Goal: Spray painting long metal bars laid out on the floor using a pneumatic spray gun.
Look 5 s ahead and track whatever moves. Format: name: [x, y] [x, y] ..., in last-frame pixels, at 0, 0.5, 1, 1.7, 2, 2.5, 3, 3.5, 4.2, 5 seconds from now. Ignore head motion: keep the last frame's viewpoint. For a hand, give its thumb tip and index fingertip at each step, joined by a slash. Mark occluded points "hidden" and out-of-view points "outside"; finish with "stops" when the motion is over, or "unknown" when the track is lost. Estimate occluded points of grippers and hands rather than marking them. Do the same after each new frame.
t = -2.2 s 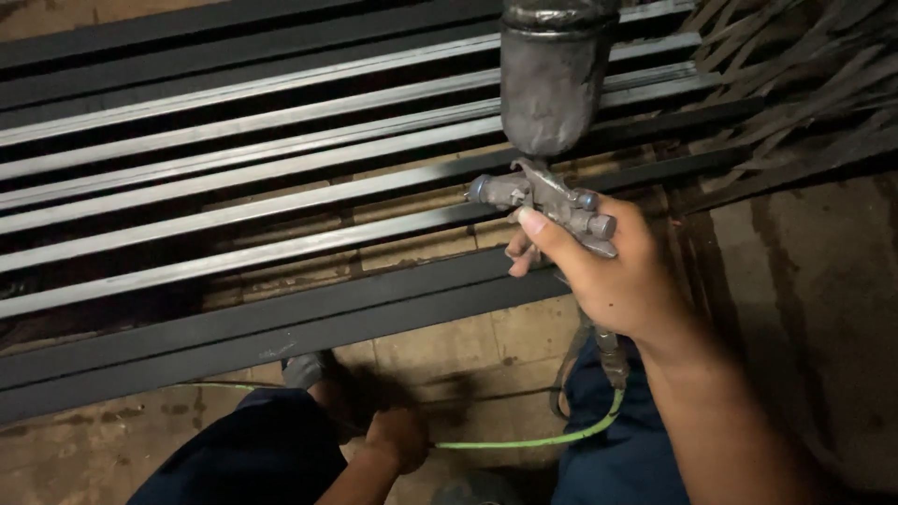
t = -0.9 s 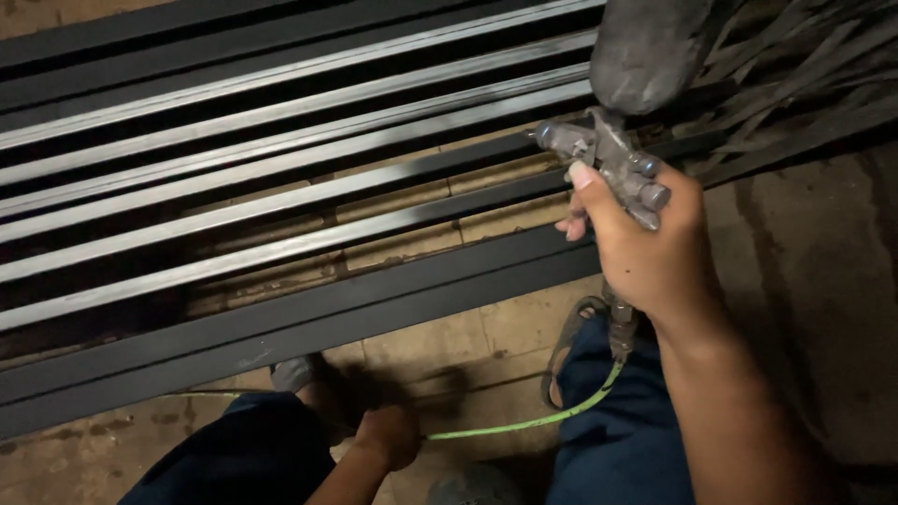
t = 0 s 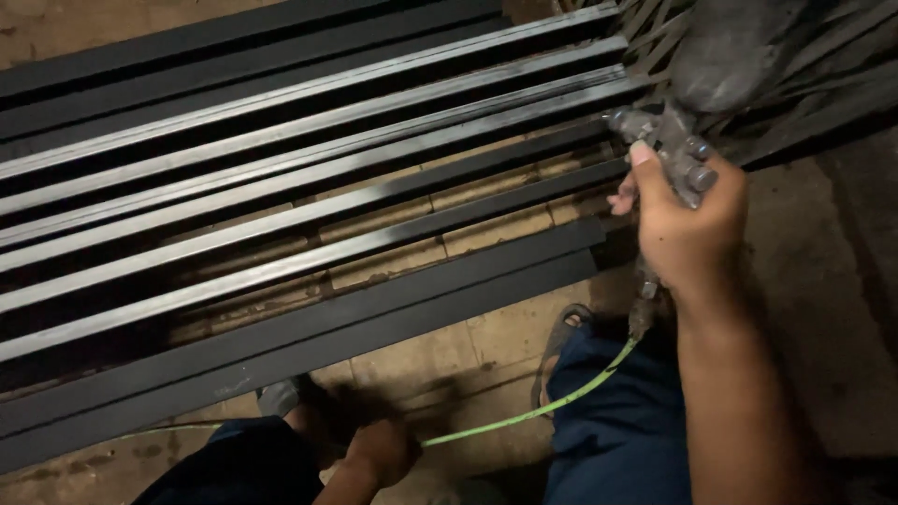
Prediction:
gray pneumatic spray gun: [673, 136] [726, 126] [735, 126] [716, 128] [703, 131] [677, 140] [640, 147] [583, 157] [522, 178] [444, 210]
green air hose: [505, 422] [512, 411] [513, 412] [515, 416] [514, 420] [513, 426] [508, 431] [500, 441] [490, 446] [481, 446]
left hand: [421, 449]/[403, 452] [424, 446]/[402, 451] [423, 446]/[404, 451] [424, 447]/[402, 455] [421, 450]/[401, 459] [422, 450]/[404, 457] [420, 455]/[403, 463] [413, 461]/[401, 458] stops
right hand: [637, 153]/[642, 165] [694, 139]/[712, 145] [701, 139]/[716, 146] [683, 142]/[678, 161] [667, 145]/[663, 167] [642, 155]/[643, 174] [610, 165]/[609, 186] [554, 182]/[554, 211] [502, 201]/[508, 240] [425, 243]/[416, 239]

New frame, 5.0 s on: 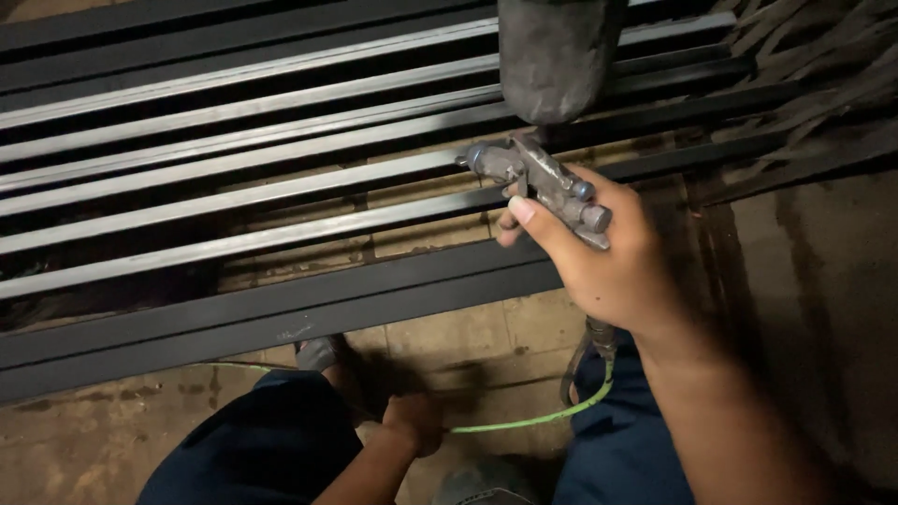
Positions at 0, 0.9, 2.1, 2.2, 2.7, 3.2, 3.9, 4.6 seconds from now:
gray pneumatic spray gun: [543, 171] [591, 151] [758, 128] [771, 124] [824, 121] [868, 116] [850, 123] [799, 133]
green air hose: [512, 425] [515, 430] [540, 416] [541, 413] [547, 407] [552, 395] [557, 407] [549, 411]
left hand: [440, 431]/[433, 422] [435, 433]/[430, 426] [449, 422]/[432, 425] [449, 420]/[433, 425] [456, 419]/[438, 425] [458, 420]/[437, 423] [464, 424]/[437, 429] [457, 427]/[435, 437]
right hand: [520, 203]/[507, 199] [563, 179]/[565, 200] [715, 145]/[718, 165] [728, 142]/[726, 164] [779, 140]/[813, 139] [819, 133]/[840, 131] [807, 142]/[855, 143] [745, 151]/[746, 182]

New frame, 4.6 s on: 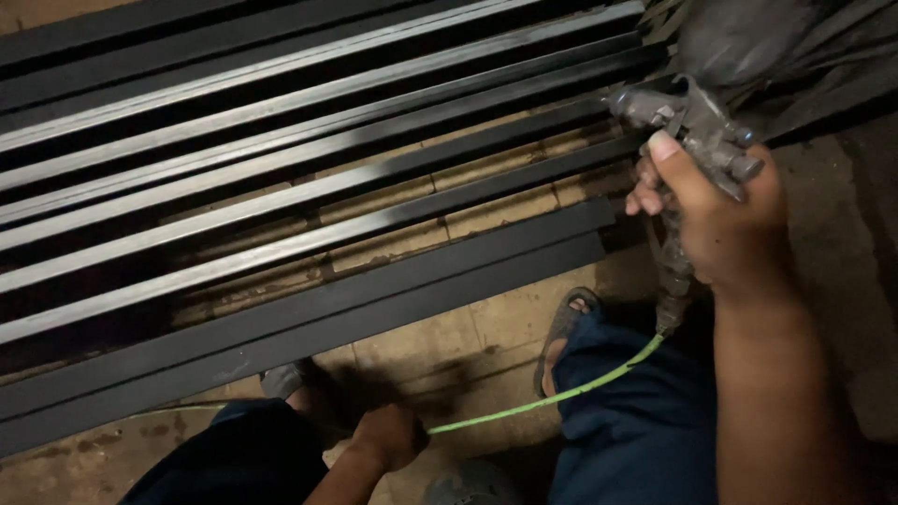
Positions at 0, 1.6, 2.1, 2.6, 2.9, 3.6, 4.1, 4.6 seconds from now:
gray pneumatic spray gun: [699, 121] [711, 106] [644, 125] [579, 150] [627, 130] [757, 101] [718, 111] [649, 126]
green air hose: [519, 410] hidden hidden hidden [483, 413] [519, 392] [518, 409] [513, 420]
right hand: [652, 142]/[657, 173] [672, 129]/[716, 120] [605, 156]/[622, 179] [547, 177]/[553, 204] [589, 152]/[596, 198] [711, 120]/[738, 122] [675, 127]/[693, 151] [610, 148]/[629, 165]

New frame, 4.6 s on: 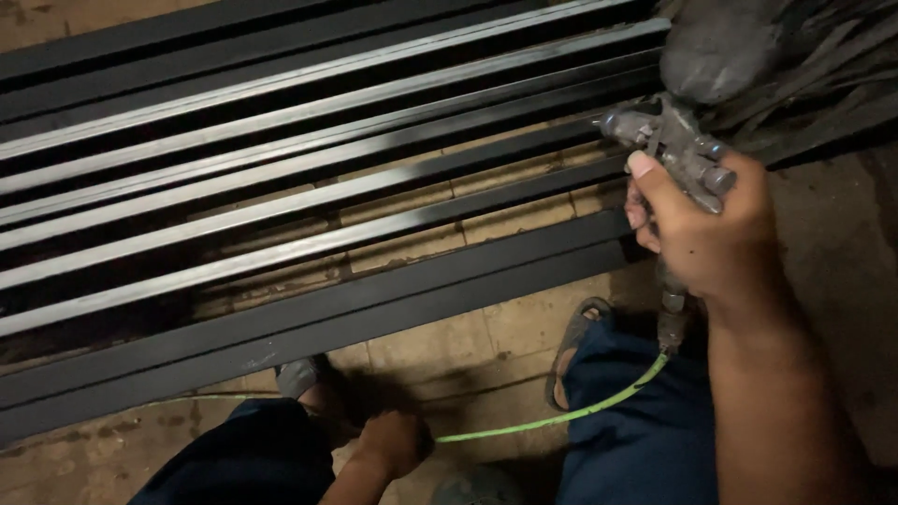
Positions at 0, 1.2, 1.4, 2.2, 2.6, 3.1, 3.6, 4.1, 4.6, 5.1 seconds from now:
gray pneumatic spray gun: [676, 137] [530, 169] [511, 177] [526, 176] [571, 165] [643, 148] [701, 136] [773, 111] [764, 93] [724, 95]
green air hose: [525, 426] [504, 439] [501, 441] [503, 440] [508, 435] [519, 425] [531, 416] [543, 400] stops
left hand: [429, 446]/[416, 443] [435, 451]/[421, 453] [436, 451]/[418, 455] [438, 452]/[415, 458] [438, 449]/[420, 451] [440, 443]/[422, 451] [451, 440]/[425, 449] [462, 434]/[433, 442] [465, 429]/[451, 435] [463, 432]/[447, 434]
right hand: [637, 158]/[655, 175] [505, 198]/[517, 232] [488, 206]/[494, 224] [502, 203]/[519, 237] [546, 190]/[551, 227] [609, 170]/[615, 207] [665, 151]/[673, 175] [736, 126]/[765, 119] [730, 106]/[783, 103] [690, 109]/[726, 112]

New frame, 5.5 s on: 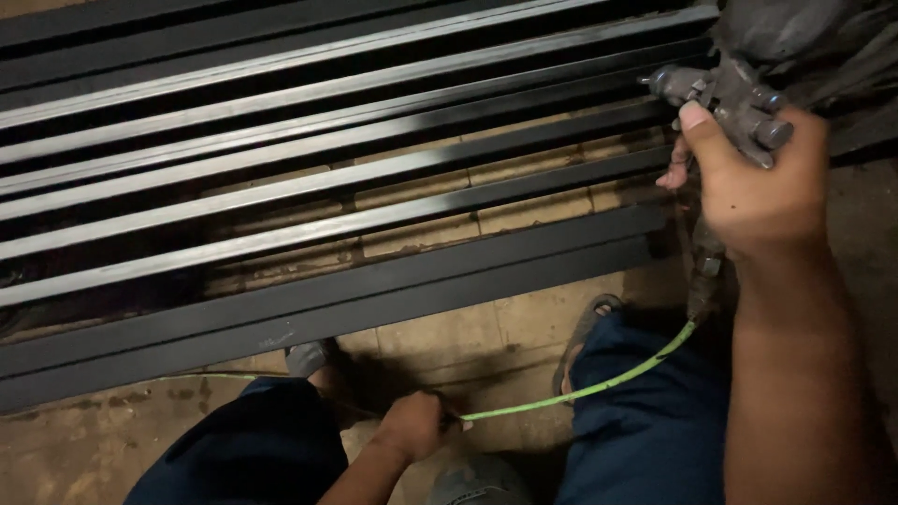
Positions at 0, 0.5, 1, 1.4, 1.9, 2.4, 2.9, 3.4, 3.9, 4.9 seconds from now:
gray pneumatic spray gun: [731, 93] [667, 105] [590, 120] [551, 132] [501, 141] [521, 130] [555, 124] [602, 113] [662, 105] [779, 79]
green air hose: [550, 401] [543, 411] [534, 422] [536, 422] [526, 417] [524, 420] [526, 419] [529, 415] [540, 411] [557, 397]
left hand: [465, 429]/[455, 425] [467, 437]/[429, 435] [442, 449]/[436, 446] [461, 445]/[451, 439] [457, 443]/[440, 438] [463, 447]/[439, 440] [457, 441]/[439, 439] [459, 439]/[440, 436] [467, 436]/[437, 440] [476, 431]/[444, 441]
right hand: [693, 107]/[708, 124] [618, 125]/[625, 119] [560, 133]/[562, 173] [524, 150]/[529, 178] [475, 163]/[470, 175] [499, 149]/[507, 186] [528, 141]/[535, 186] [572, 130]/[576, 172] [629, 121]/[622, 151] [744, 86]/[730, 112]

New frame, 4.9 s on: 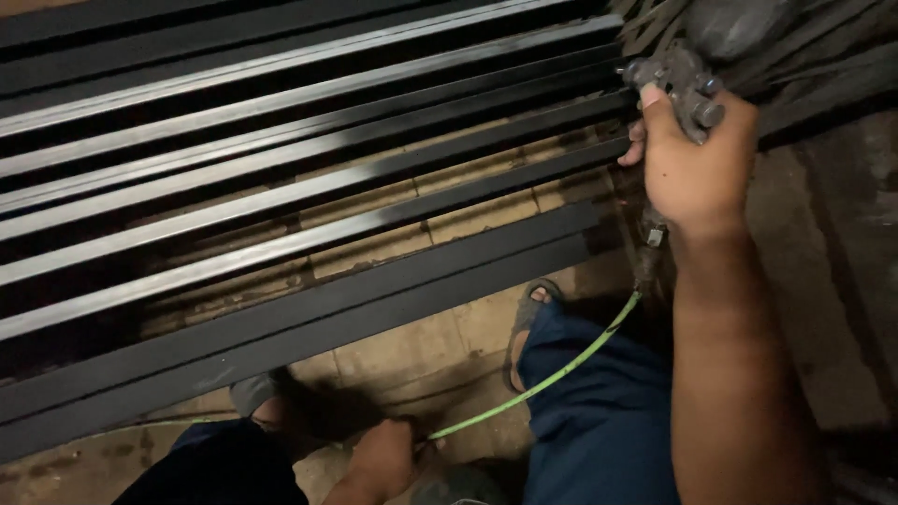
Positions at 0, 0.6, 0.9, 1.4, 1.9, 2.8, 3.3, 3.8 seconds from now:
gray pneumatic spray gun: [681, 79] [708, 63] [693, 65] [658, 76] [586, 88] [462, 125] [467, 127] [515, 113]
green air hose: [519, 398] [526, 390] [528, 394] [526, 401] [518, 413] [502, 432] stops
left hand: [442, 445]/[411, 460] [447, 442]/[439, 446] [448, 442]/[439, 447] [451, 448]/[408, 470] [450, 460]/[407, 474] [436, 469]/[415, 471] [421, 473]/[411, 473] [424, 468]/[410, 475]
right hand: [652, 87]/[642, 112] [679, 70]/[670, 95] [663, 75]/[656, 104] [625, 85]/[620, 111] [561, 103]/[560, 136] [439, 145]/[450, 176] [440, 149]/[441, 166] [490, 132]/[492, 158]

